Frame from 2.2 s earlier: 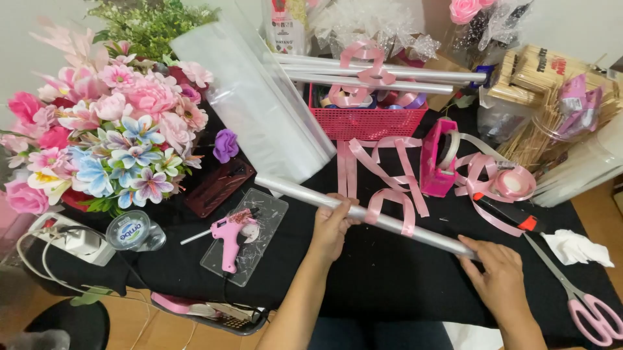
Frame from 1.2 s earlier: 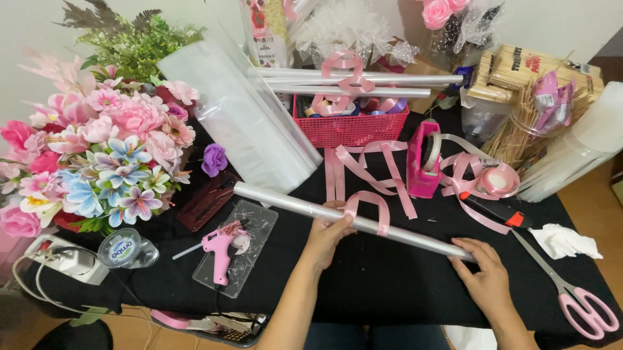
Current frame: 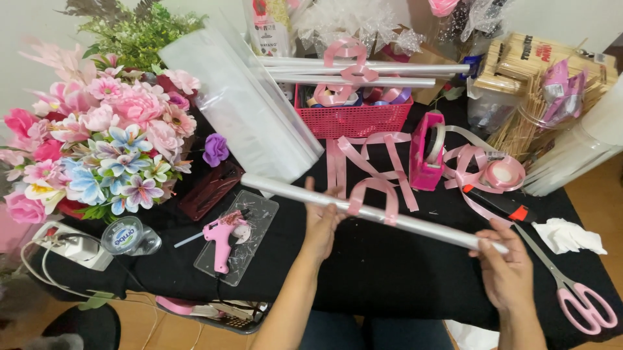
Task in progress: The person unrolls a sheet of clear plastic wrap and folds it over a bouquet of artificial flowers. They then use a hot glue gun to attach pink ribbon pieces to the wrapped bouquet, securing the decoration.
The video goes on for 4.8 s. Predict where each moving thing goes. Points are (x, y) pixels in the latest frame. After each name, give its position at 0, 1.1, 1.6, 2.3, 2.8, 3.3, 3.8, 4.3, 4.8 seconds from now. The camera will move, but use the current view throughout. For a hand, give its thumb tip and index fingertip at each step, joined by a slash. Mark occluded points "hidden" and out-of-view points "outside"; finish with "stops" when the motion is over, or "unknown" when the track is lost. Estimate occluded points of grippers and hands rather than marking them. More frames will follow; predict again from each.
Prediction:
rolled clear plastic tube with pink ribbon loop: (374, 215) (425, 81) (377, 58) (356, 63) stops
left hand: (334, 202)/(309, 179) (317, 197)/(309, 179) (322, 191)/(325, 178) (325, 189)/(334, 183) (329, 191)/(335, 185) (321, 193)/(319, 186) (301, 181)/(288, 161) (284, 169)/(287, 170) (300, 171)/(302, 173)
right hand: (483, 243)/(491, 222) (549, 110)/(566, 107) (474, 56)/(484, 48) (435, 63)/(440, 58) (431, 100)/(431, 90) (407, 217)/(401, 214) stops

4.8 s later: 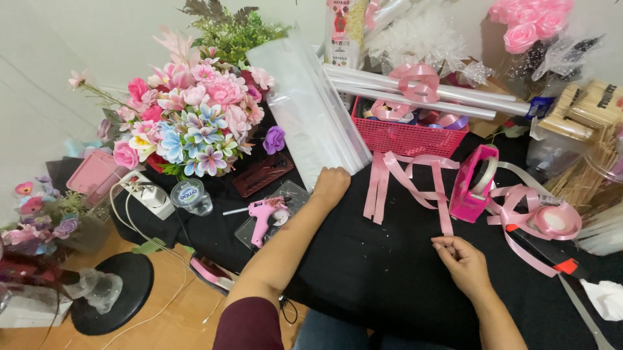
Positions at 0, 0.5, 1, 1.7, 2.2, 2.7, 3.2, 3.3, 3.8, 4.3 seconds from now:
left hand: (341, 179)/(342, 181) (341, 178)/(343, 181) (342, 177)/(345, 182) (337, 172)/(344, 171) (344, 167)/(348, 169) (345, 164)/(351, 160) (345, 158)/(349, 150) (341, 171)/(342, 167) (334, 157)/(344, 133) (334, 161)/(340, 150)
right hand: (437, 248)/(432, 240) (435, 248)/(431, 241) (435, 248)/(431, 241) (435, 246)/(430, 239) (435, 242)/(432, 237) (366, 193)/(366, 180) (346, 149)/(345, 148) (349, 140)/(351, 139) (351, 131)/(351, 131) (347, 111)/(345, 111)

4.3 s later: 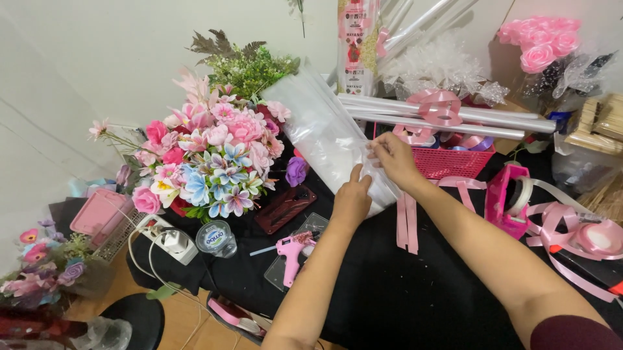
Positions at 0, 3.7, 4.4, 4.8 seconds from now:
clear plastic wrap sheet: (329, 139) (428, 294) (477, 300) (478, 285)
left hand: (362, 195)/(368, 183) (380, 115)/(370, 80) (581, 286)/(590, 179) (528, 119)/(518, 79)
right hand: (374, 144)/(371, 144) outside (592, 340)/outside outside

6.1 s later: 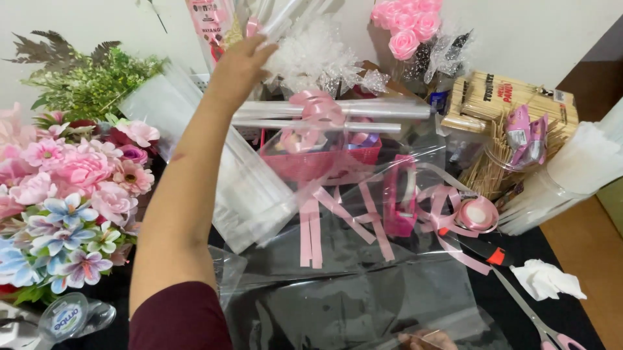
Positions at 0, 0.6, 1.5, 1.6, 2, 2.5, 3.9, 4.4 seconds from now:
clear plastic wrap sheet: (341, 238) (342, 276) (340, 272) (340, 271) (347, 272) (365, 287) (370, 289) (369, 282)
left hand: (269, 71)/(275, 44) outside outside/(219, 341) outside/(212, 343) outside/(229, 340) outside/(247, 337) (217, 345)/(223, 336) (213, 315)/(197, 292)
right hand: (412, 338)/(407, 334) outside (456, 328)/(469, 304) (457, 322)/(474, 295) (476, 301)/(477, 295) (503, 288)/(505, 285) (537, 279)/(546, 280) (523, 250)/(559, 232)

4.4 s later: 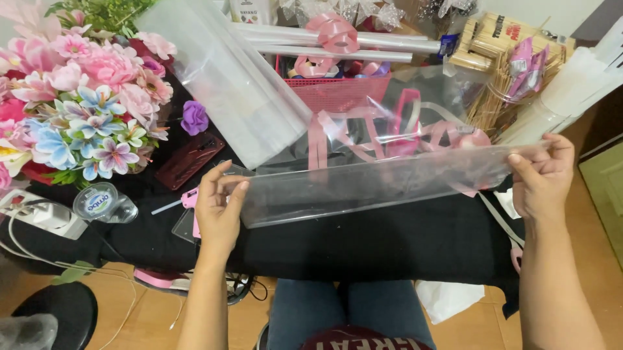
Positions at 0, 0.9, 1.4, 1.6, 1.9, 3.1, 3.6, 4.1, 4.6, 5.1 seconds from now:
clear plastic wrap sheet: (378, 170) (376, 158) (364, 208) (362, 207) (362, 207) (369, 208) (379, 184) (372, 218) (373, 222) (375, 236)
left hand: (243, 184)/(230, 164) (256, 178)/(253, 175) (249, 256)/(264, 257) (239, 266)/(265, 256) (275, 239)/(251, 216) (259, 229)/(262, 209) (234, 192)/(241, 189) (252, 261)/(252, 266) (261, 242)/(245, 224) (253, 242)/(257, 236)
right hand: (511, 156)/(544, 139) (519, 166)/(529, 165) (502, 272)/(490, 273) (511, 265)/(486, 259) (454, 245)/(454, 230) (486, 242)/(493, 215) (557, 193)/(560, 191) (501, 287)/(492, 281) (483, 263)/(500, 242) (497, 264)/(491, 259)

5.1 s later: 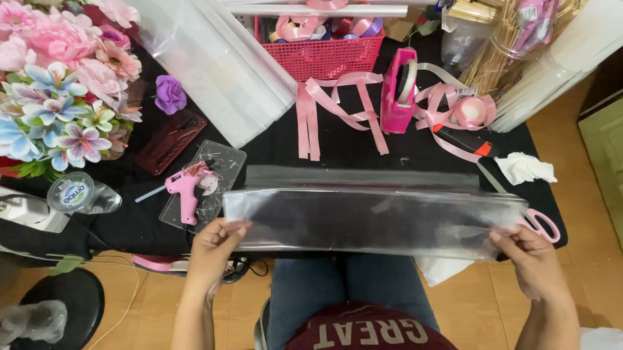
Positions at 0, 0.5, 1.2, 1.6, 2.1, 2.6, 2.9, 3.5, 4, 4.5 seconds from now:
clear plastic wrap sheet: (370, 216) (372, 208) (375, 212) (375, 212) (371, 212) (369, 215) (370, 210) (372, 209) (374, 212) (377, 239)
left hand: (243, 230)/(246, 224) (236, 205)/(231, 203) (244, 217)/(253, 216) (283, 212)/(280, 183) (353, 197)/(362, 200) (367, 201)/(367, 208) (374, 195)/(372, 203) (364, 235)/(371, 228) (370, 241)/(377, 219) (372, 272)/(377, 264)
right hand: (496, 236)/(491, 231) (513, 218)/(510, 215) (520, 220)/(495, 205) (496, 211)/(493, 209) (523, 197)/(501, 198) (405, 207)/(400, 180) (408, 204)/(398, 188) (411, 191)/(395, 177) (394, 200)/(375, 185) (401, 230)/(361, 215)

